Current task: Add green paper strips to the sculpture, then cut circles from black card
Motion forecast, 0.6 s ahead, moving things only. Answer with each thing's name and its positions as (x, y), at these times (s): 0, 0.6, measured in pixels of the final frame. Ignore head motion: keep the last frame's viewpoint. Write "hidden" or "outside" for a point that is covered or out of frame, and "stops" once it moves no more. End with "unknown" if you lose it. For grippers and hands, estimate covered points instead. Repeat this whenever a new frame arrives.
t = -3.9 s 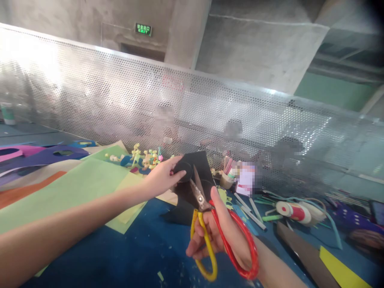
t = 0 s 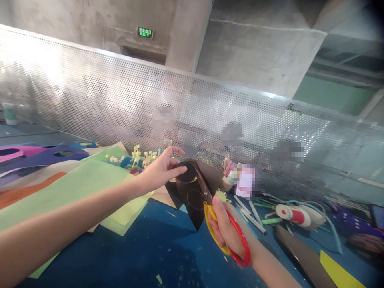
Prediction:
black card with drawn circles: (191, 190) (179, 188)

